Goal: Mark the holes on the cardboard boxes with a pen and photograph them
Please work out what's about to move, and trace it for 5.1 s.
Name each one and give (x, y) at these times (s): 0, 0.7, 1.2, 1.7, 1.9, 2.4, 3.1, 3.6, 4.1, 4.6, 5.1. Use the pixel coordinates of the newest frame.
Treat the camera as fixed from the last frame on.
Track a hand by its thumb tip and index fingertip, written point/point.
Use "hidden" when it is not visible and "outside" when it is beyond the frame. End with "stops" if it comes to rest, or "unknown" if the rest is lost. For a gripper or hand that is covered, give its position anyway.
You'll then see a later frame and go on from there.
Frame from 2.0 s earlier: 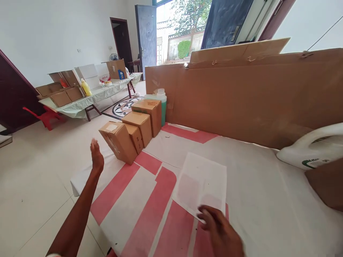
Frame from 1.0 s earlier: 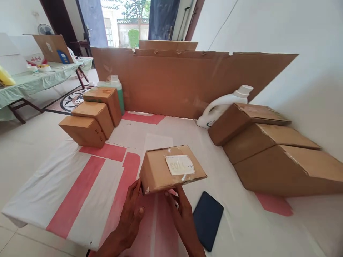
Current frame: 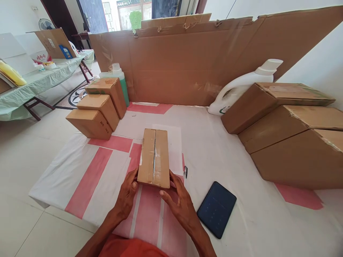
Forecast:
long cardboard box with shipping label: (154, 158) (164, 185) (165, 203) (167, 218) (164, 217) (167, 214) (154, 215) (150, 216) (152, 216) (158, 215) (159, 212)
black and clear pen: (185, 173) (185, 173) (185, 173) (185, 173) (185, 173) (185, 173) (238, 198) (203, 202) (203, 198) (215, 181) (191, 169)
left hand: (133, 180)/(139, 165) (160, 202)/(173, 181) (161, 197)/(168, 170) (159, 182)/(160, 168) (150, 178)/(153, 169) (156, 176)/(162, 171) (157, 187)/(158, 172) (160, 193)/(158, 170) (161, 195)/(159, 170) (160, 192)/(157, 169) (156, 184)/(151, 166)
right hand: (165, 186)/(168, 169) (189, 155)/(177, 166) (185, 173)/(177, 157) (165, 181)/(167, 164) (155, 182)/(159, 167) (177, 178)/(177, 172) (200, 178)/(200, 180) (169, 185)/(166, 180) (169, 186)/(165, 187) (183, 168)/(178, 171) (186, 187)/(184, 189)

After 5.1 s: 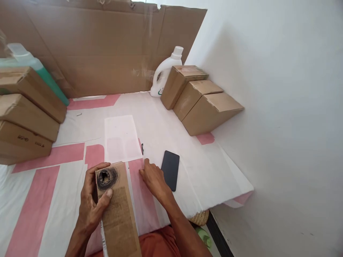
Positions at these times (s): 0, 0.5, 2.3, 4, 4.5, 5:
long cardboard box with shipping label: (118, 211) (117, 211) (104, 229) (93, 213) (121, 176) (225, 136)
smartphone: (170, 170) (169, 164) (135, 201) (163, 160) stops
left hand: (112, 184)/(106, 167) (112, 184)/(106, 167) (110, 193)/(105, 170) unknown
right hand: (146, 168)/(144, 171) (157, 170)/(168, 165) (151, 176)/(119, 199) (125, 183)/(108, 175) (127, 211)/(137, 170) (209, 153)/(208, 144)

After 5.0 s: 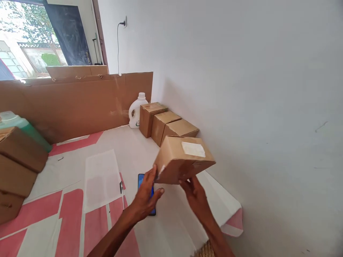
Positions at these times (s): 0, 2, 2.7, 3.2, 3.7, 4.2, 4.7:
long cardboard box with shipping label: (182, 160) hidden (170, 162) stops
flat cardboard box with printed text: (10, 207) (25, 219) (74, 208) (63, 209) (75, 202) outside outside
left hand: (162, 188)/(156, 165) outside/(19, 244) outside/(55, 230) outside/(45, 228) (78, 238)/(59, 213) outside/(70, 236) (70, 256)/(72, 235)
right hand: (179, 178)/(179, 169) (72, 206)/(77, 196) (106, 228)/(111, 199) (106, 203)/(107, 188) (106, 178)/(102, 172) (106, 212)/(120, 188) (91, 245)/(98, 231)

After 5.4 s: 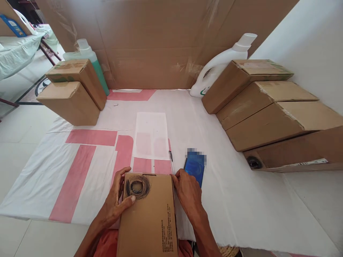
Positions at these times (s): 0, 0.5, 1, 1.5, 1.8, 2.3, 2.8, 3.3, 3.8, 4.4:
flat cardboard box with printed text: (148, 216) (152, 221) (151, 221) (154, 220) (152, 218) (150, 211) (152, 196) (153, 191) (159, 185) (143, 191)
black and clear pen: (172, 163) (176, 201) (167, 201) (182, 184) (204, 153) (168, 152) (166, 145) stops
smartphone: (195, 168) (195, 168) (195, 168) (195, 168) (195, 168) (195, 168) (194, 167) (195, 188) (149, 200) (164, 193)
left hand: (135, 193)/(129, 169) (141, 205)/(133, 170) (142, 206)/(134, 169) (144, 205)/(135, 168) (140, 202)/(131, 170) (135, 196)/(126, 168) (137, 184)/(125, 157) (141, 182)/(127, 152) (141, 185)/(129, 153) (137, 178)/(125, 153)
right hand: (174, 174)/(175, 181) (157, 192)/(152, 185) (149, 196)/(144, 192) (162, 180)/(159, 180) (183, 149)/(179, 155) (173, 157)/(176, 161) (184, 170)/(192, 172) (190, 195)/(183, 181) (163, 195)/(146, 188) (180, 188)/(156, 188)

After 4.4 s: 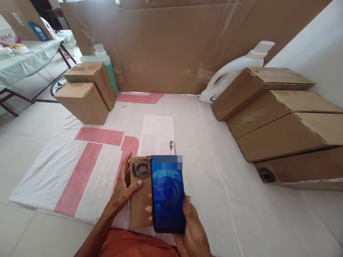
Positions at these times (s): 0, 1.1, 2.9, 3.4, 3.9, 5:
flat cardboard box with printed text: (146, 191) (148, 182) outside hidden hidden (281, 197)
plain cardboard box with torn corner: (83, 103) (83, 103) (83, 103) (83, 103) hidden (134, 152)
smartphone: (168, 194) (195, 180) (197, 176) stops
left hand: (142, 178)/(130, 152) (119, 170)/(115, 156) (315, 239)/(279, 191) (202, 171)/(187, 145) unknown
right hand: (185, 192)/(160, 190) (199, 185)/(202, 180) unknown

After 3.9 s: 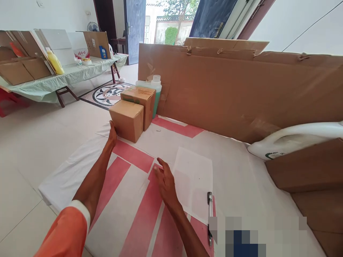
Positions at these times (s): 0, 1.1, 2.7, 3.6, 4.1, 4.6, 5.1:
plain cardboard box with torn corner: hidden (176, 199) outside outside outside outside outside
black and clear pen: (210, 218) (210, 218) (210, 218) (210, 218) (212, 211) hidden hidden
right hand: (157, 166)/(158, 159) (194, 251)/(200, 225) unknown

